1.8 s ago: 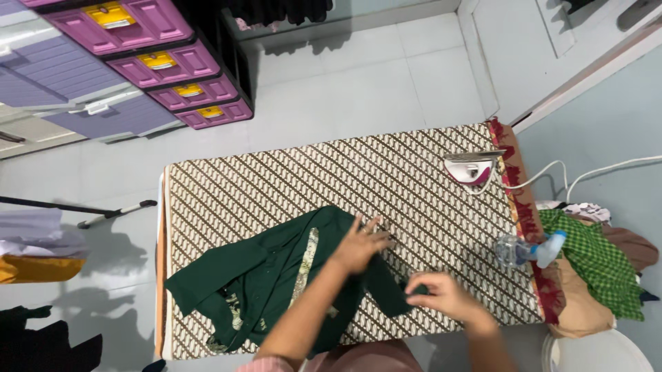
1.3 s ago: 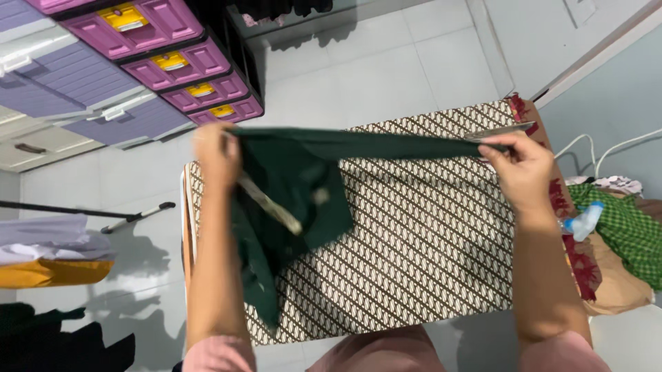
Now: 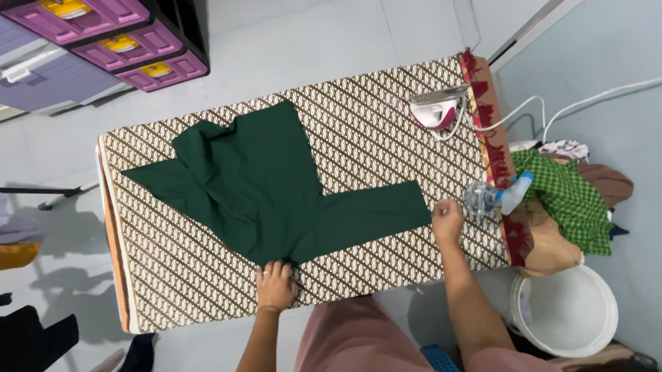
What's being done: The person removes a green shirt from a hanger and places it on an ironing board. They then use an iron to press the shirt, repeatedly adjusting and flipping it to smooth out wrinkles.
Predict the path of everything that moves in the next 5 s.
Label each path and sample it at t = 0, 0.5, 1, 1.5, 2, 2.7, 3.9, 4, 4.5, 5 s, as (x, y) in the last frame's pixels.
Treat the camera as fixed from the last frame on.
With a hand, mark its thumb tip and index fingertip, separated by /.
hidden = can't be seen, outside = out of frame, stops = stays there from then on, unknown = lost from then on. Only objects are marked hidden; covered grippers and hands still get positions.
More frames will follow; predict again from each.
white and magenta iron: (438, 110) (423, 98) (383, 203) (404, 185) (358, 218) (307, 217) (348, 261) (371, 248) (346, 215) (350, 210)
left hand: (290, 278)/(290, 264) (359, 261)/(354, 238) (348, 268)/(339, 244) (344, 264)/(337, 246) (294, 254)/(298, 261) (290, 253)/(289, 259) (316, 259)/(308, 245) (333, 266)/(325, 244) (337, 271)/(330, 245) (339, 264)/(332, 241)
right hand: (436, 201)/(441, 199) (421, 112)/(435, 107) (379, 212)/(395, 211) (397, 186)/(410, 176) (364, 229)/(375, 219) (321, 214)/(335, 205) (352, 252)/(370, 260) (378, 239)/(393, 245) (348, 210)/(364, 215) (347, 203)/(360, 208)

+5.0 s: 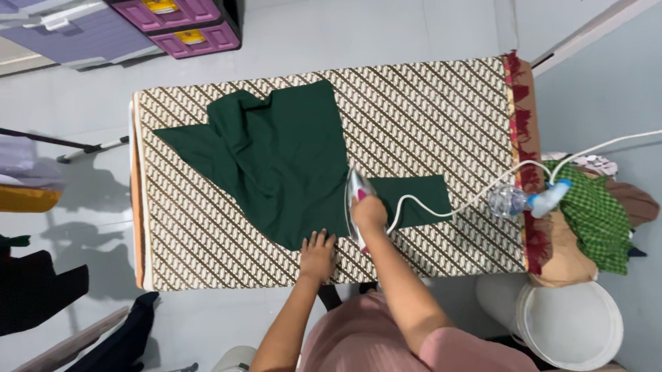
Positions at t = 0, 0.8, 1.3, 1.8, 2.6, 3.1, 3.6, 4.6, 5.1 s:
dark green shirt: (290, 167) (290, 167) (290, 167) (290, 167) (261, 185) (283, 202) (406, 203) (375, 165) (280, 164)
white and magenta iron: (361, 205) (425, 217) (437, 164) (461, 117) (453, 135) stops
left hand: (337, 257)/(333, 234) (339, 250)/(333, 245) (334, 252)/(329, 251) (313, 252)/(308, 241) (334, 243)/(330, 239) (275, 214)/(251, 197) (297, 245)/(294, 234) (316, 259)/(313, 253) (233, 230)/(237, 244)
right hand: (353, 197)/(365, 203) (416, 208)/(433, 215) (429, 153)/(445, 159) (461, 114)/(470, 116) (338, 224)/(322, 230) (393, 223)/(358, 215) (572, 96)/(516, 83) (578, 52)/(552, 28) (241, 134)/(237, 127)

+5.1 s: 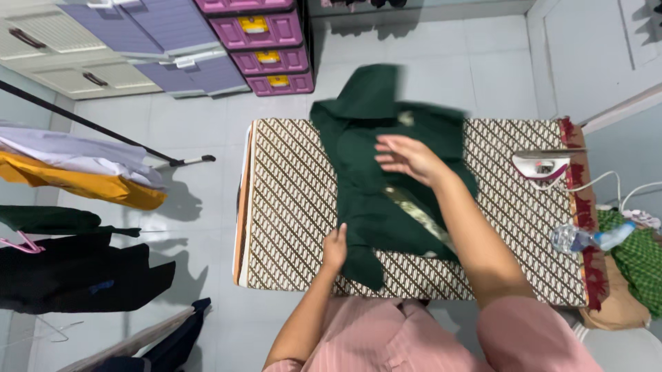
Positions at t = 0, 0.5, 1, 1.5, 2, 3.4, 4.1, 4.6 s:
dark green shirt: (391, 176) (362, 203) (359, 201) (349, 192) (347, 188) (434, 206) (424, 208) (426, 202)
left hand: (345, 224)/(342, 238) (311, 237)/(310, 253) (315, 241)/(312, 252) (297, 235)/(299, 241) (292, 221)/(294, 231) (376, 263)/(374, 269) (367, 221)/(359, 217) (358, 197)/(355, 200)
right hand: (393, 142)/(382, 139) (417, 263)/(425, 249) (434, 272)/(436, 266) (393, 187)/(391, 187) (398, 199)/(407, 200) (513, 265)/(516, 272) (497, 207)/(501, 204) (501, 200)/(512, 197)

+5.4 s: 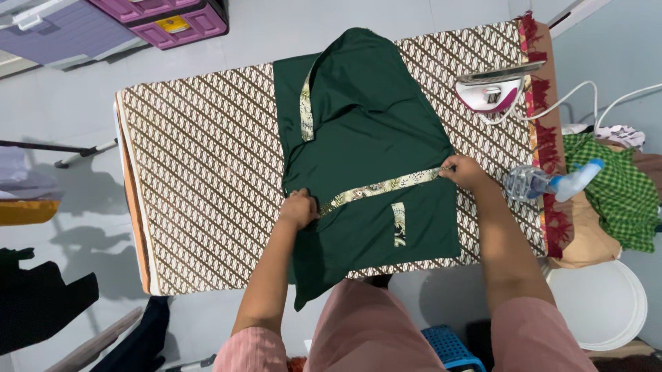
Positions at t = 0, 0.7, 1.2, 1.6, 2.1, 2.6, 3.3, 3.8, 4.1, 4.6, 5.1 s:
left hand: (317, 218)/(311, 210) (301, 184)/(298, 179) (282, 289)/(284, 268) (308, 285)/(304, 279) (289, 280)/(286, 279) (301, 242)/(295, 249) (307, 248)/(301, 254) (300, 182)/(289, 185) (287, 174)/(283, 174) (337, 228)/(334, 205) (293, 243)/(274, 243)
right hand: (437, 174)/(441, 167) (441, 167)/(448, 163) (454, 219)/(461, 224) (448, 224)/(456, 231) (458, 224)/(468, 234) (456, 229)/(468, 228) (461, 234)/(472, 236) (452, 157)/(461, 156) (459, 153)/(467, 151) (391, 216)/(395, 195) (525, 176)/(583, 175)

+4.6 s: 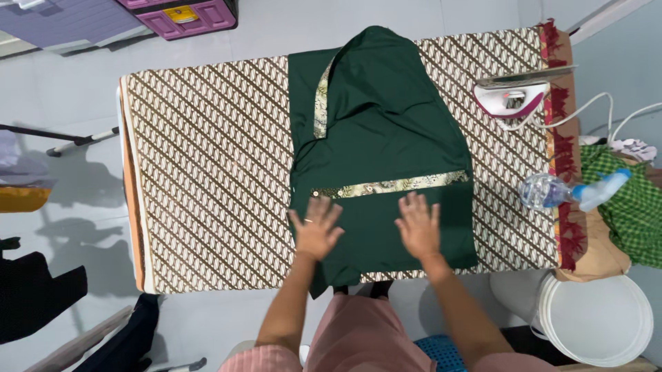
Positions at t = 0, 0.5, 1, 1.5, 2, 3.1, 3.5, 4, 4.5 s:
dark green shirt: (379, 162) (373, 168) (374, 160) (383, 173) (383, 173) (382, 160) (378, 157) (379, 150) (369, 151)
white and magenta iron: (512, 98) (512, 98) (512, 98) (512, 98) (512, 98) (514, 90) (381, 183) (327, 217) (318, 233)
clear spray bottle with blue nozzle: (566, 192) (555, 195) (436, 227) (508, 274) (540, 270) (559, 182) stops
left hand: (341, 231)/(339, 207) (294, 246)/(275, 245) (301, 258)/(303, 269) (298, 297)/(301, 302) (329, 267)/(327, 272) (315, 247)/(303, 256) (310, 252)/(310, 263) (311, 252)/(313, 260) (313, 260)/(312, 272)
right hand: (397, 221)/(402, 199) (539, 183)/(600, 183) (424, 241)/(417, 221) (497, 280)/(498, 274) (521, 257)/(521, 243) (500, 92)/(531, 81) (375, 190)/(393, 183) (307, 224)/(323, 213) (300, 244)/(317, 231)

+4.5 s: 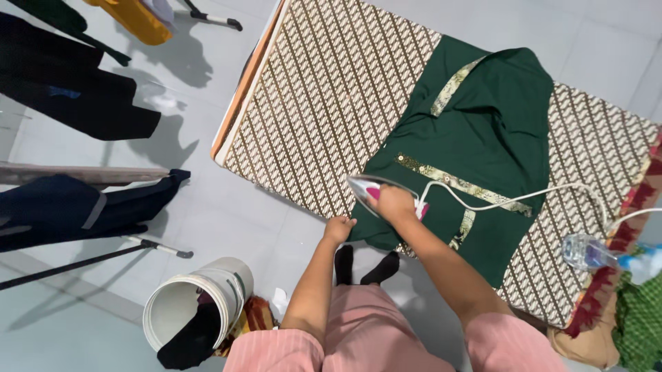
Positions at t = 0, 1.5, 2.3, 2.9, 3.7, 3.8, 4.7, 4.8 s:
dark green shirt: (460, 160) (470, 176) (472, 177) (470, 181) (479, 177) (479, 177) (465, 174) (465, 173)
white and magenta iron: (383, 198) (450, 255) (429, 237) (465, 287) (494, 304) (501, 306) (471, 284) (463, 273)
left hand: (358, 219)/(351, 229) (373, 224)/(379, 214) (372, 215)/(373, 213) (364, 205)/(356, 208) (466, 212)/(465, 203) (481, 220)/(482, 210) (526, 215)/(523, 211) (518, 206)/(511, 201)
right hand: (367, 196)/(384, 195) (448, 246)/(462, 255) (428, 226)/(441, 235) (472, 278)/(485, 291) (502, 294)/(510, 312) (510, 299)/(518, 319) (472, 282)/(483, 290) (463, 269)/(476, 276)

